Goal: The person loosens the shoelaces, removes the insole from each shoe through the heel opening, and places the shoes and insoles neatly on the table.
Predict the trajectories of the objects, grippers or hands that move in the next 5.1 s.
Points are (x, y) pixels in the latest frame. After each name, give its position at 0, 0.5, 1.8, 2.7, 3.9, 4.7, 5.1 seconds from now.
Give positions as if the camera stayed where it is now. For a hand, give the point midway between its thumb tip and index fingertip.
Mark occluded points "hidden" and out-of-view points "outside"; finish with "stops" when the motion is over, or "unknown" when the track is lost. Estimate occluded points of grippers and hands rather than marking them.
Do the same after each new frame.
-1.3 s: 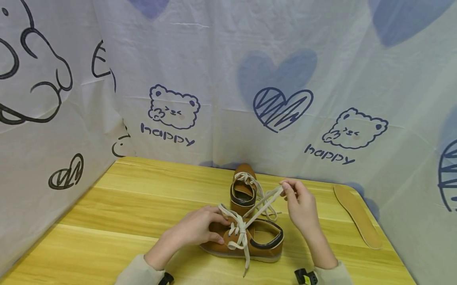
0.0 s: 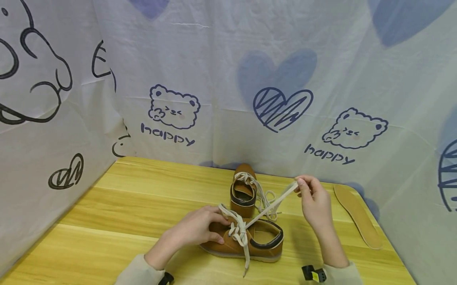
right hand: (292, 177) (299, 176) (317, 173) (332, 173) (351, 174) (361, 175) (327, 173)

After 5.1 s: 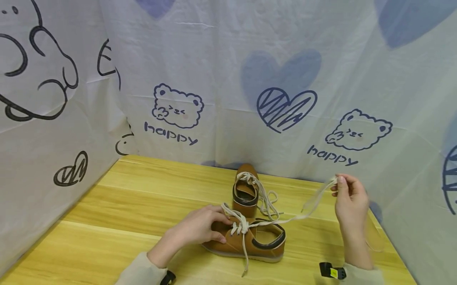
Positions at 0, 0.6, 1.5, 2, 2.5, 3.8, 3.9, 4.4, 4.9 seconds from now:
cream shoelace: (246, 226) (246, 226) (243, 227) (240, 227) (237, 229) (242, 226) stops
right hand: (331, 174) (282, 185) (244, 219) (238, 225) (234, 226) (245, 215) (246, 214) (247, 210) (245, 222)

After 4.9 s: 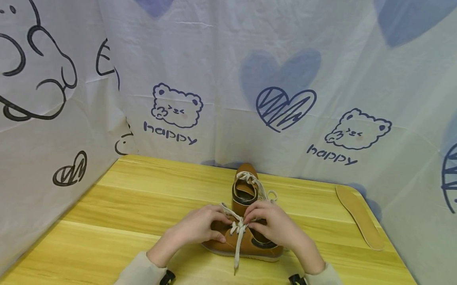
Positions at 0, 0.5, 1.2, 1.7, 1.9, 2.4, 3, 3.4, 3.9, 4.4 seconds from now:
right hand: (244, 221) (248, 212) (249, 212) (245, 218) (246, 217) (252, 209) (260, 212) (255, 212) (250, 217) (258, 210)

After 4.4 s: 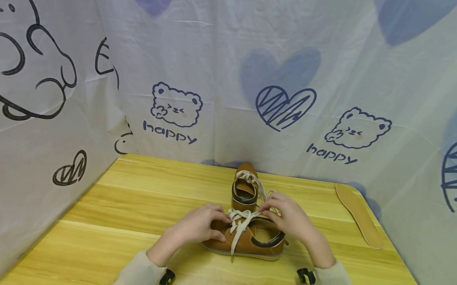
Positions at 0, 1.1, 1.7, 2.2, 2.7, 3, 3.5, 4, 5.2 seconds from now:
right hand: (258, 209) (264, 206) (252, 214) (259, 210) (273, 206) (275, 212) (265, 203) (255, 216) (278, 210)

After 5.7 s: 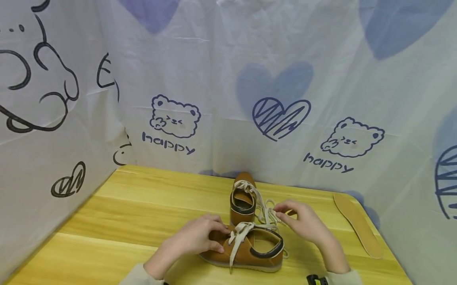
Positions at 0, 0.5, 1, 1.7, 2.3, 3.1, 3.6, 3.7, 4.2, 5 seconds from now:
right hand: (270, 210) (254, 217) (252, 220) (275, 211) (280, 223) (255, 219) (258, 218) (261, 217) (273, 220) (263, 215)

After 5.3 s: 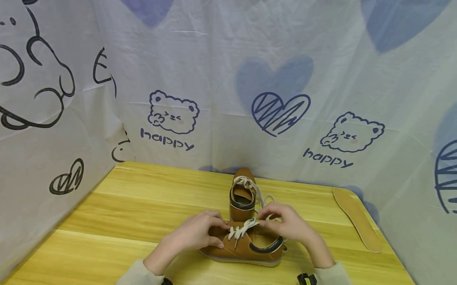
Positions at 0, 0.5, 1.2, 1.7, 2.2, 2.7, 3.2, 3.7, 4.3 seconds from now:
brown lace-up shoe: (243, 245) (242, 245) (243, 246) (242, 245) (242, 245) (242, 244) (238, 245) (223, 242) (210, 232)
cream shoelace: (248, 224) (249, 223) (252, 220) (249, 223) (249, 223) (248, 223) (244, 225) (229, 224) (215, 215)
left hand: (226, 234) (226, 234) (226, 233) (226, 233) (226, 233) (226, 233) (222, 237) (215, 231) (203, 218)
right hand: (255, 217) (256, 215) (276, 200) (282, 201) (262, 216) (260, 220) (257, 222) (240, 229) (219, 224)

